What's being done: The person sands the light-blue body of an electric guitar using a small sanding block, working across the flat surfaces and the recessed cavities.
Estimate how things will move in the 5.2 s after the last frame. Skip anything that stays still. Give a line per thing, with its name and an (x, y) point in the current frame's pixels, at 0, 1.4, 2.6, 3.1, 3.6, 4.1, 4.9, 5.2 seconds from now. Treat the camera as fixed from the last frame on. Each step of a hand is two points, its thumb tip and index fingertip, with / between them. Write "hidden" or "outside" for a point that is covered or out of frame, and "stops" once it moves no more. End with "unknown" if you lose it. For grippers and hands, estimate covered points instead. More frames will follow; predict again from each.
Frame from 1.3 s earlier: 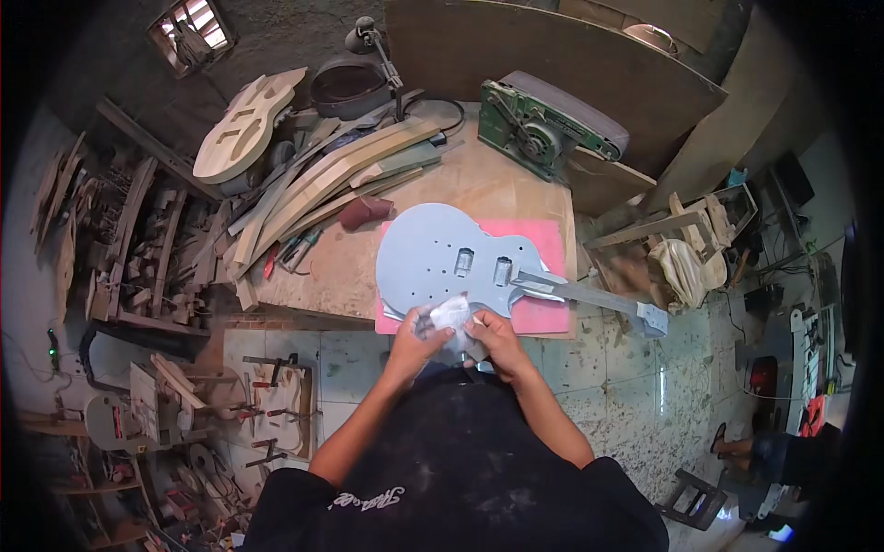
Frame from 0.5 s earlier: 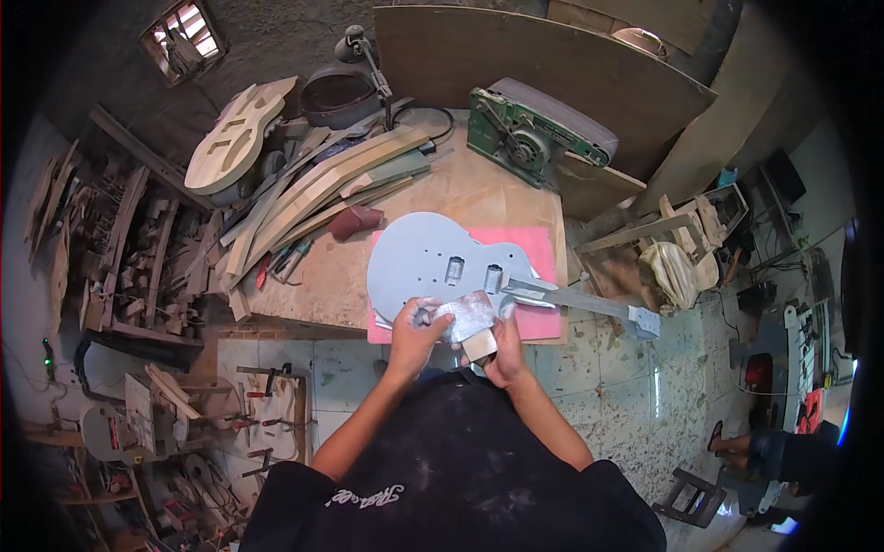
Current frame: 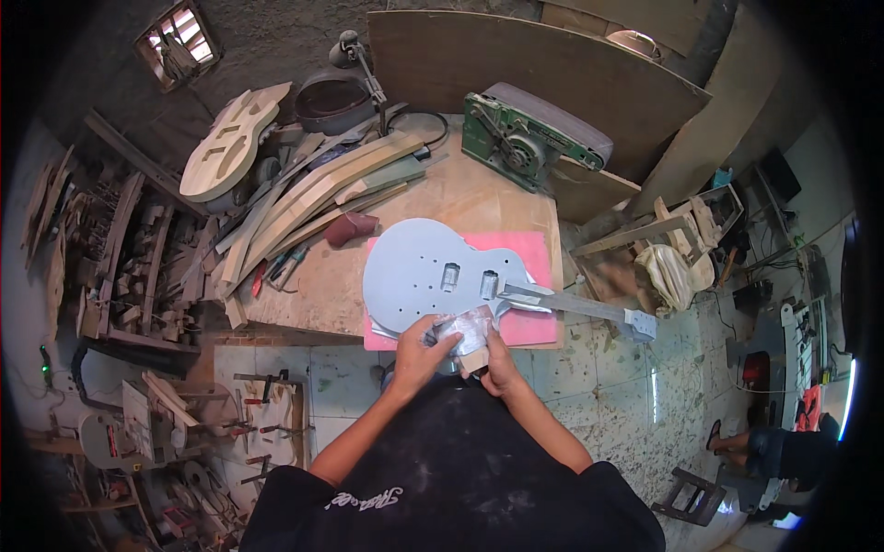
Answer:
small wooden sanding block with sandpaper: (472, 349) (477, 353) (419, 326) (403, 302) (413, 266) (417, 276) (421, 276) (422, 271)
left hand: (456, 335)/(450, 322) (460, 334)/(453, 323) (403, 326)/(410, 297) (396, 261)/(392, 244) stops
right hand: (486, 321)/(461, 322) (488, 321)/(464, 325) (422, 326)/(417, 322) (395, 313)/(393, 303) (406, 281)/(406, 271) (410, 287)/(410, 279) stops

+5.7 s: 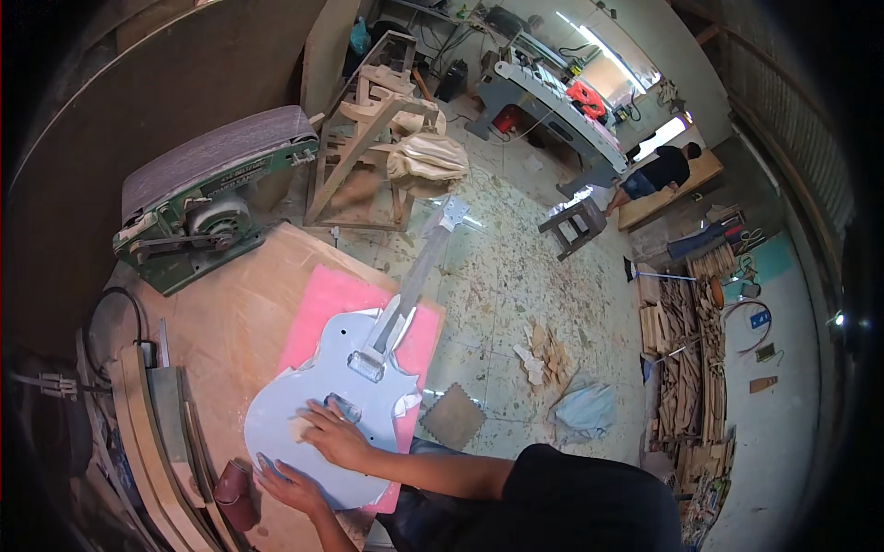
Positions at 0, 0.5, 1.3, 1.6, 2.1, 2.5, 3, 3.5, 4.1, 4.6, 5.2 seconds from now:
small wooden sanding block with sandpaper: (300, 428) (318, 432) (288, 401) (306, 449) (257, 424) (271, 457) (251, 418) (266, 454) (270, 461) (251, 425) (248, 416)
right hand: (319, 443)/(310, 441) (329, 448)/(322, 444) (302, 414)/(297, 406) (320, 454)/(309, 448) (276, 439)/(262, 435) (284, 457)/(272, 455) (273, 436)/(259, 433) (284, 455)/(272, 453) (285, 457)/(273, 454) (277, 445)/(264, 440) (276, 436)/(261, 429)

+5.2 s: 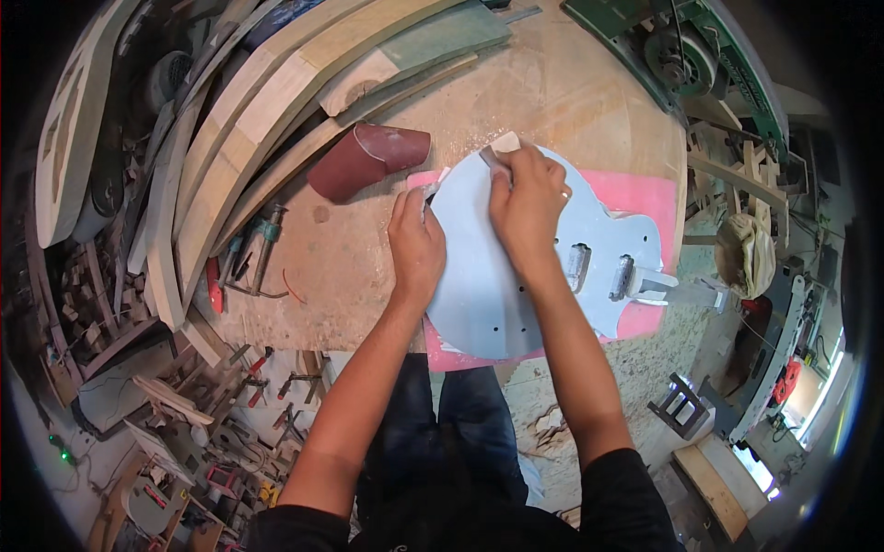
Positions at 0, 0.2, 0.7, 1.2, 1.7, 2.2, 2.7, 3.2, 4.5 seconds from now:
small wooden sanding block with sandpaper: (503, 146) (462, 247) (494, 274) (520, 267) (529, 256) (509, 249) (472, 227) (455, 194) (463, 205)
left hand: (420, 209)/(428, 189) (414, 210)/(424, 190) (412, 208)/(419, 190) (446, 201)/(426, 187) (446, 203)/(422, 184) (432, 196)/(421, 187) (425, 196)/(425, 189) (392, 185)/(436, 185) (379, 194)/(421, 172)
right hand: (491, 192)/(491, 169) (468, 268)/(474, 239) (493, 299)/(499, 272) (510, 295)/(509, 277) (521, 287)/(523, 279) (501, 287)/(505, 275) (471, 278)/(466, 262) (462, 243)/(457, 230) (473, 246)/(461, 218)

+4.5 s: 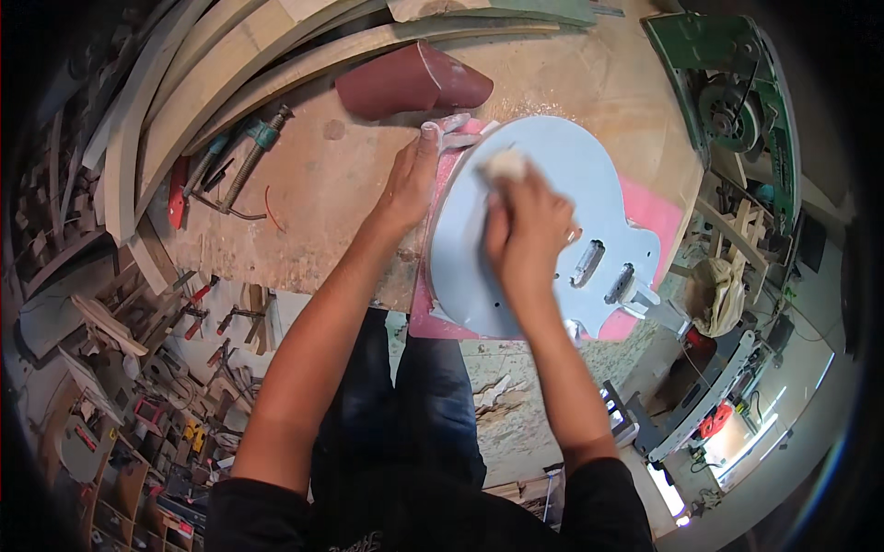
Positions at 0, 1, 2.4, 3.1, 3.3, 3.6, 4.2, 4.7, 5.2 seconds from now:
small wooden sanding block with sandpaper: (503, 166) (524, 151) (484, 197) (481, 195) (544, 136) (513, 162) (487, 187) (515, 242) (587, 224)
left hand: (422, 122)/(459, 117) (463, 153)/(464, 139) (455, 153)/(457, 139) (452, 155)/(456, 140) (456, 154)/(457, 140) (456, 154)/(457, 141) (449, 149)/(455, 140) (475, 168)/(459, 141) (485, 169)/(474, 130)
right hand: (499, 211)/(497, 178) (517, 195)/(506, 164) (487, 227)/(475, 199) (487, 223)/(477, 191) (526, 177)/(522, 146) (509, 201)/(502, 168) (488, 214)/(486, 182) (515, 264)/(522, 237) (583, 250)/(591, 230)

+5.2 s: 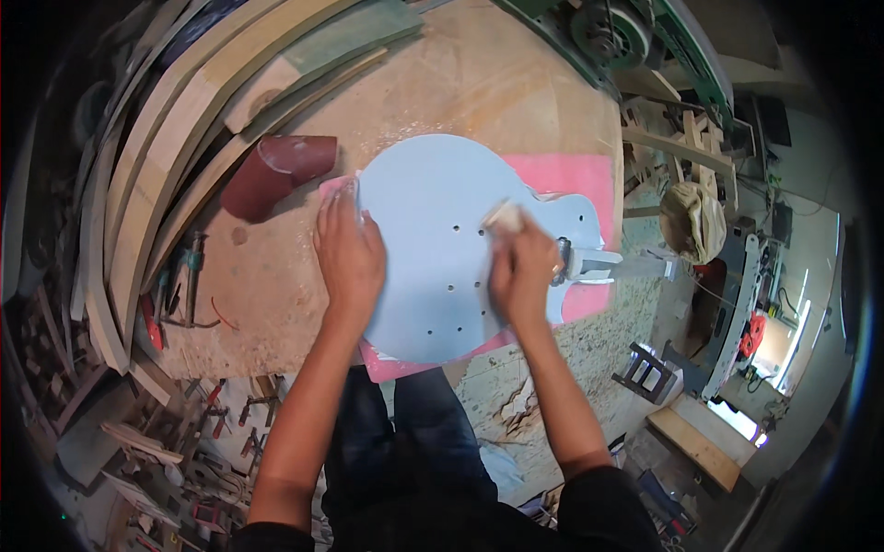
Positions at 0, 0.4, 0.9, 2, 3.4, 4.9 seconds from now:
small wooden sanding block with sandpaper: (503, 219) (526, 286) (523, 255) (506, 314) (465, 319) (418, 340)
left hand: (376, 214)/(354, 183) (448, 183)/(424, 135) (443, 181)/(419, 136) (433, 175)/(415, 131) (430, 172)/(409, 131) (445, 175)/(422, 131)
right hand: (509, 246)/(509, 224) (520, 297)/(522, 277) (515, 277)/(517, 257) (496, 331)/(509, 313) (471, 335)/(478, 317) (420, 361)/(412, 345)

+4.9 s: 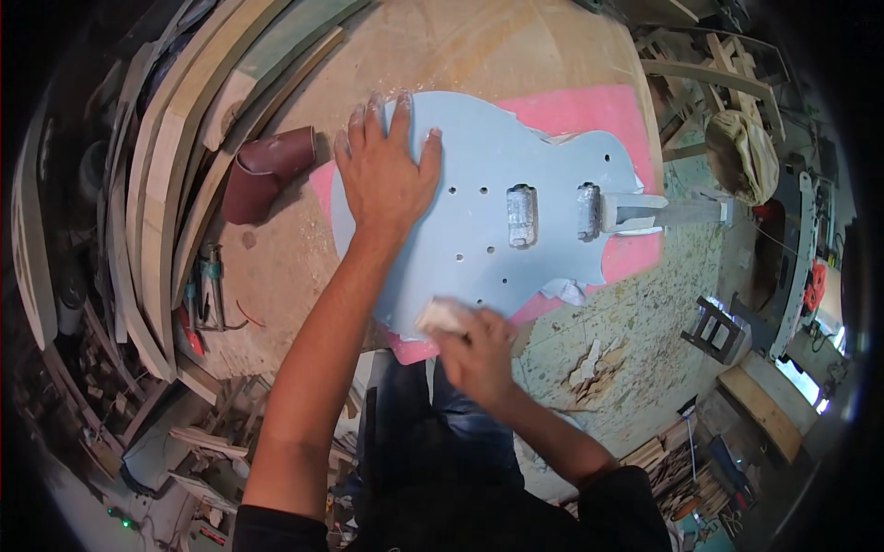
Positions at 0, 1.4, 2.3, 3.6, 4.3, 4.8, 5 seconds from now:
small wooden sanding block with sandpaper: (441, 317) (600, 130) (611, 149) (568, 386) (539, 421) (527, 416) (516, 409)
left hand: (433, 135)/(399, 96) (417, 140)/(390, 107) (407, 143)/(385, 111) (486, 332)/(509, 285) (497, 330)/(520, 285) (370, 285)/(353, 261) (358, 294)/(349, 280)
right hand: (446, 339)/(434, 323) (576, 166)/(577, 142) (598, 185)/(586, 175) (560, 392)/(570, 386) (531, 420)/(543, 417) (517, 411)/(525, 409) (507, 408)/(513, 405)

